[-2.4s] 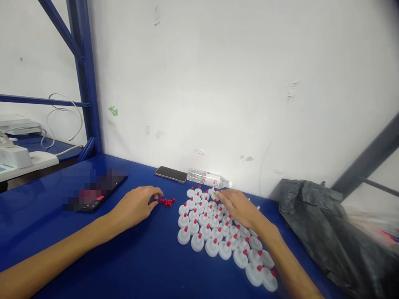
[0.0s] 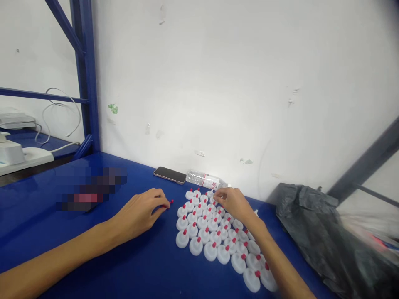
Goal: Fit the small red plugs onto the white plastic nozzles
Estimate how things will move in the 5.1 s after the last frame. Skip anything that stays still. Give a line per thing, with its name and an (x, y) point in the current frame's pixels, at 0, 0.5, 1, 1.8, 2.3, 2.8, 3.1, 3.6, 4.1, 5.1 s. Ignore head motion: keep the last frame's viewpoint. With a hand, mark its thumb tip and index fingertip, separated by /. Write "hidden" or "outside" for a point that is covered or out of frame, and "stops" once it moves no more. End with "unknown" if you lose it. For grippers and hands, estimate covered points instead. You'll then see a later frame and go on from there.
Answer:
white plastic nozzle: hidden (203, 198) (176, 207) (209, 192) (205, 199) hidden hidden hidden hidden hidden
white plastic nozzle: (197, 194) (197, 194) (197, 194) (197, 194) (197, 194) (196, 188) (195, 183) (171, 199) (211, 182) hidden
left hand: (164, 206)/(169, 210) (160, 211)/(167, 213) (169, 206)/(167, 204) (160, 200)/(163, 205) (160, 203)/(164, 208) (156, 208)/(160, 211) (163, 200)/(166, 201) (168, 202)/(158, 214) (158, 190)/(148, 202) (151, 204)/(156, 205)
right hand: (216, 197)/(214, 199) (205, 195)/(203, 199) (178, 210)/(165, 194) (207, 188)/(203, 191) (206, 195)/(203, 196) unknown

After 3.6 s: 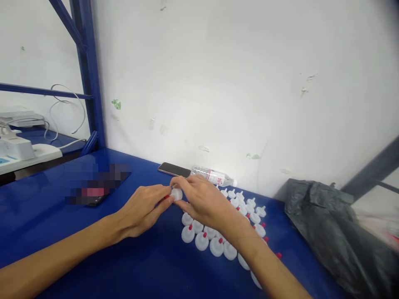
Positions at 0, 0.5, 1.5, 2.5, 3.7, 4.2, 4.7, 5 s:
white plastic nozzle: (176, 194) (216, 177) hidden hidden hidden hidden hidden hidden
white plastic nozzle: (193, 190) (193, 190) (192, 191) (180, 194) (197, 181) (192, 192) stops
left hand: (173, 197)/(163, 209) (162, 185)/(153, 197) (156, 199)/(162, 200) (173, 198)/(168, 201) (165, 185)/(164, 190) (154, 194)/(162, 191) (155, 199)/(164, 196) (154, 192)/(165, 192)
right hand: (176, 201)/(168, 187) (214, 176)/(212, 176) (194, 189)/(193, 197) (179, 200)/(174, 189) (197, 181)/(190, 180) unknown

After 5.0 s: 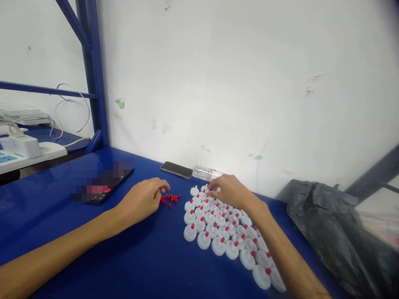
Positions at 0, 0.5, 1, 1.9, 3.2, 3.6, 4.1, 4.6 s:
white plastic nozzle: (205, 191) (204, 181) (184, 197) (214, 176) hidden hidden hidden hidden
white plastic nozzle: hidden hidden hidden hidden (212, 195) (213, 193) (187, 201) (200, 189)
small red plug: hidden hidden hidden hidden hidden (210, 185) (177, 198) hidden
left hand: (157, 191)/(168, 191) (168, 187)/(173, 188) (177, 197)/(171, 205) (165, 178)/(157, 192) (157, 194)/(163, 194) (161, 189)/(164, 190) (179, 201)/(173, 207) (167, 186)/(154, 202)
right hand: (207, 193)/(208, 192) (206, 180)/(204, 181) (180, 199)/(183, 196) (210, 176)/(209, 172) (212, 195)/(213, 195) (215, 189)/(213, 190) (179, 208)/(177, 187) (197, 194)/(188, 178)

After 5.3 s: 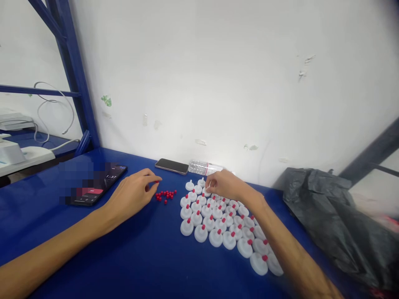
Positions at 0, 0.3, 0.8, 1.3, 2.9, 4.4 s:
white plastic nozzle: hidden hidden hidden (217, 192) (180, 195) (216, 194)
left hand: (156, 183)/(162, 183) (150, 185)/(154, 185) (148, 191)/(155, 193) (152, 192)/(158, 191) (177, 194)/(174, 208) (157, 183)/(158, 185)
right hand: (208, 190)/(208, 191) (210, 192)/(208, 194) (220, 195)/(217, 191) (219, 193)/(220, 191) (175, 206)/(179, 198) (219, 198)/(217, 196)

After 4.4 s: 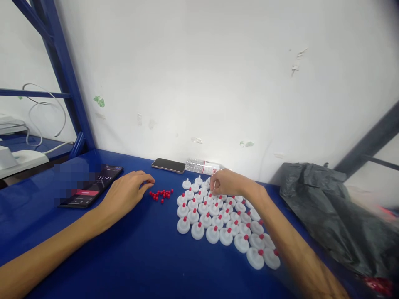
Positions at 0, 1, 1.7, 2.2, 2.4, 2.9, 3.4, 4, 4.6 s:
white plastic nozzle: hidden (222, 195) (186, 213) (181, 203) (235, 176) (225, 188) (223, 196) stops
left hand: (152, 183)/(154, 185) (150, 192)/(161, 189) (169, 209)/(172, 206) (168, 201)/(157, 220) (149, 173)/(137, 188) (155, 181)/(161, 181) (161, 182)/(161, 183) (160, 188)/(161, 190) (160, 186)/(163, 190)
right hand: (215, 195)/(214, 193) (227, 189)/(226, 193) (175, 227)/(171, 199) (191, 205)/(179, 202) (231, 177)/(231, 175) (226, 185)/(223, 187) (226, 188)/(223, 190) (235, 182)/(234, 188) (235, 195)/(236, 197)

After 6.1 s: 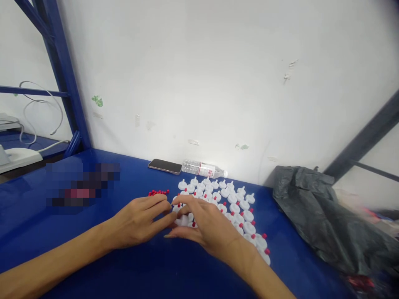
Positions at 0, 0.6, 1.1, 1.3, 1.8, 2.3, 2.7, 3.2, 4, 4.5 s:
white plastic nozzle: (182, 218) (232, 183) (226, 194) hidden hidden hidden hidden hidden hidden hidden
white plastic nozzle: hidden hidden hidden hidden (241, 203) (233, 187) (181, 220) (223, 185) (234, 206) (234, 208)
left hand: (166, 217)/(175, 219) (151, 176)/(154, 176) (150, 183)/(153, 183) (150, 183)/(152, 186) (147, 191)/(152, 191) (149, 183)/(157, 182) (168, 219)/(174, 217) (148, 179)/(140, 195) (144, 186)/(149, 187) (143, 191)/(150, 188)
right hand: (164, 246)/(168, 206) (229, 182)/(229, 181) (226, 197)/(224, 202) (229, 194)/(227, 194) (238, 208)/(237, 209) (229, 185)/(228, 185) (169, 234)/(170, 218) (220, 187)/(217, 181) (233, 203)/(237, 207) (251, 221)/(249, 215)

